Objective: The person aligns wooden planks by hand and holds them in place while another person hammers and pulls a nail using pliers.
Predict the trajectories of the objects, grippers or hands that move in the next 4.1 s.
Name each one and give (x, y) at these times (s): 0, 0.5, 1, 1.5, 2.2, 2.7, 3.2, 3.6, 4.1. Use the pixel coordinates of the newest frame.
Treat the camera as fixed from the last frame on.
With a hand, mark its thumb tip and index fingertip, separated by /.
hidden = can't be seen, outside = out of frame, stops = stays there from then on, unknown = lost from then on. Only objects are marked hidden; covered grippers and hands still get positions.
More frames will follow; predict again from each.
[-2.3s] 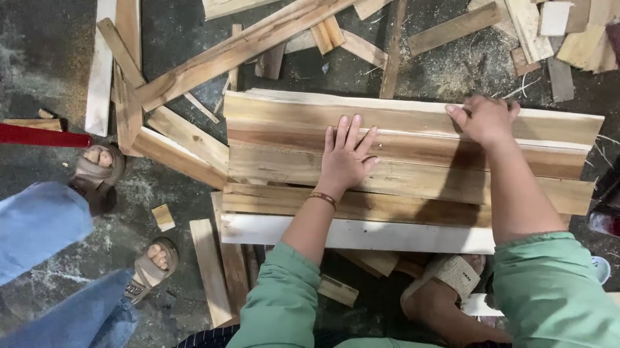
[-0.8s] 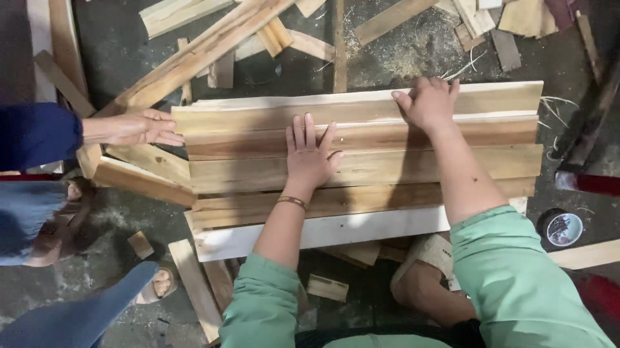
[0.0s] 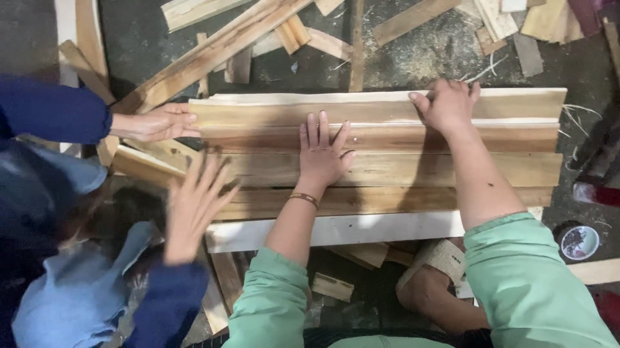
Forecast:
loose tan plank with pale edge: (378, 109) (371, 110) (360, 120) stops
left hand: (355, 158)/(348, 125) (353, 155)/(348, 124) (353, 156)/(348, 126) (354, 158)/(345, 126) (351, 159)/(345, 129) (349, 162)/(342, 133) (350, 162)/(344, 136) (349, 164)/(341, 136) (360, 188)/(348, 163)
right hand: (411, 96)/(429, 91) (407, 113)/(426, 94) (369, 180)/(375, 153) (368, 182)/(375, 156) (369, 184)/(376, 156) (369, 184)/(376, 157) (372, 179)/(378, 155) (506, 152)/(525, 142) (565, 141)/(562, 138)

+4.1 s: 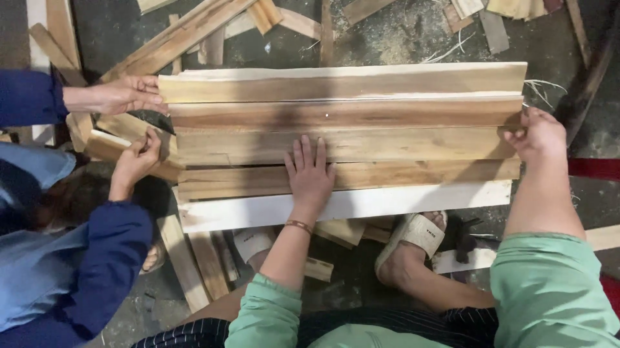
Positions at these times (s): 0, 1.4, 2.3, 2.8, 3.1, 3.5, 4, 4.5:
left hand: (334, 164)/(321, 139) (194, 124)/(176, 123) (177, 138)/(175, 137) (177, 138)/(178, 139) stops
right hand: (530, 111)/(527, 109) (552, 106)/(530, 112) (523, 110)/(516, 120) (502, 120)/(508, 120) (500, 122)/(511, 119) (497, 123)/(508, 121) (495, 123)/(503, 127) (509, 112)/(514, 119)

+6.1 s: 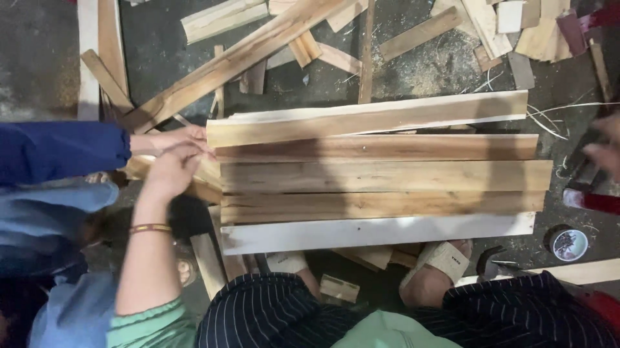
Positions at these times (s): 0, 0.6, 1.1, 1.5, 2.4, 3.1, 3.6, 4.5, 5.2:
loose tan plank with pale edge: (368, 118) (369, 114) (358, 95) (356, 91) (332, 37) (362, 42) stops
panel of four joined planks, one white: (380, 191) (380, 191) (380, 191) (372, 191) (374, 192) (379, 190) (390, 186) (385, 190) (394, 188)
claw hammer: (509, 269) (509, 269) (509, 269) (509, 269) (509, 269) (509, 269) (509, 269) (509, 269) (531, 278)
left hand: (198, 158)/(203, 154) (224, 139)/(224, 136) (211, 97)/(207, 115) (200, 85)/(203, 87) (148, 57)/(167, 54) (223, 96)/(210, 77) (267, 124)/(256, 108) (348, 160)/(337, 139) (354, 158)/(342, 135)
right hand: (588, 146)/(595, 120) (510, 187)/(520, 174) (469, 135)/(471, 121) (527, 158)/(531, 153) (556, 193)/(568, 187) (540, 192)/(547, 189) (540, 230)/(546, 227) (544, 234)/(564, 230) (472, 286)/(487, 285)

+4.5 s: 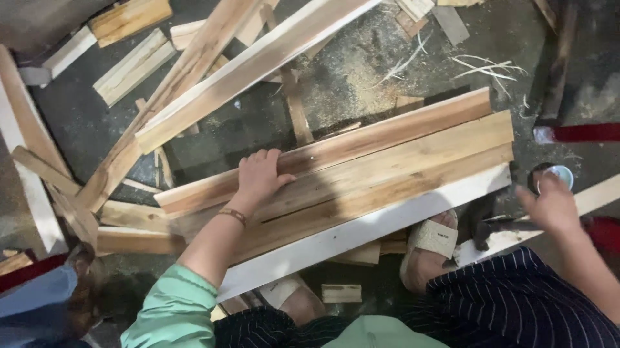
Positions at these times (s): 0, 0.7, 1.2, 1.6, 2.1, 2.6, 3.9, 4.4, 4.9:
claw hammer: (513, 226) (525, 222) (524, 220) (530, 229) (542, 190) (380, 193) (458, 164) (507, 193) (502, 248)
left hand: (295, 176)/(278, 157) (297, 174)/(280, 153) (297, 173)/(280, 153) (294, 173)/(278, 151) (396, 203)/(394, 154) (408, 187)/(403, 187) (377, 179)/(373, 196) (290, 149)/(280, 165) (297, 149)/(282, 158)
right hand: (514, 186)/(535, 174) (472, 246)/(486, 240) (472, 238)/(489, 238) (508, 224)/(518, 229) (532, 199)/(537, 227) (425, 185)/(416, 184) (439, 167)/(446, 159) (502, 175)/(501, 185) (508, 236)/(512, 247)

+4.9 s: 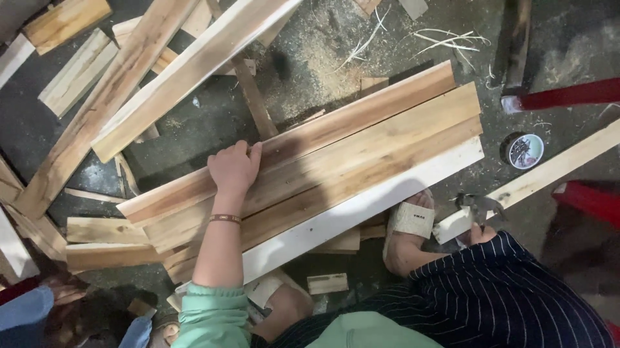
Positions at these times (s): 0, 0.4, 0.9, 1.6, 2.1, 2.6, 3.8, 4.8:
panel of four joined planks, one white: (312, 181) (313, 180) (315, 179) (313, 161) (289, 137) (298, 137) (283, 150) (286, 149)
claw hammer: (479, 224) (479, 211) (484, 205) stops
left hand: (259, 145)/(246, 156) (258, 146)/(246, 153) (260, 145)/(247, 155) (247, 114)/(228, 134) (232, 88)/(218, 104) (230, 108)/(218, 111) (108, 225)/(116, 220) (93, 185)/(108, 187)
right hand: (484, 212)/(489, 222) (469, 209)/(481, 208) (457, 179)/(461, 182) (442, 149)/(431, 155) (429, 119)/(423, 132) (432, 116)/(431, 129) (441, 83)/(455, 67) (431, 63)/(439, 61)

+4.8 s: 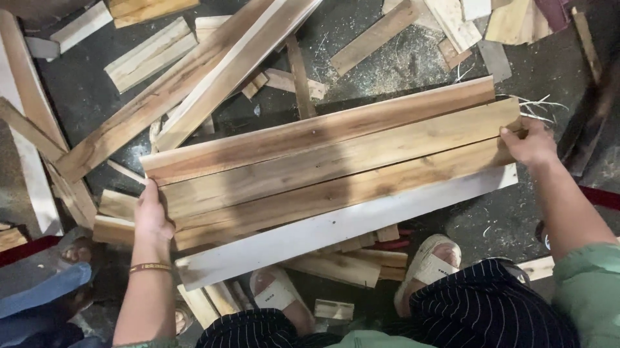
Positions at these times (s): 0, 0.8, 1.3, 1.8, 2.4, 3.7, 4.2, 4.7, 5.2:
panel of four joined planks, one white: (337, 178) (336, 177) (337, 177) (331, 189) (337, 195) (337, 190) (333, 184) (322, 184) (318, 185)
red-handled pliers: (395, 239) (395, 239) (395, 239) (395, 239) (399, 231) (355, 201) (349, 148) (347, 133) (348, 130)
left hand: (152, 177)/(162, 179) (153, 179)/(156, 192) (156, 180)/(160, 189) (170, 225)/(153, 219) (169, 239)/(158, 228) (147, 201)/(143, 193) (154, 173)/(158, 170) (158, 163)/(165, 173) (159, 169)/(165, 173)
right hand: (503, 131)/(511, 130) (475, 108)/(506, 86) (466, 138)/(480, 138) (341, 295)/(330, 261) (370, 249)/(370, 248) (362, 237)/(368, 226) (353, 179)/(355, 163) (347, 161)/(343, 141) (335, 152)/(345, 144)

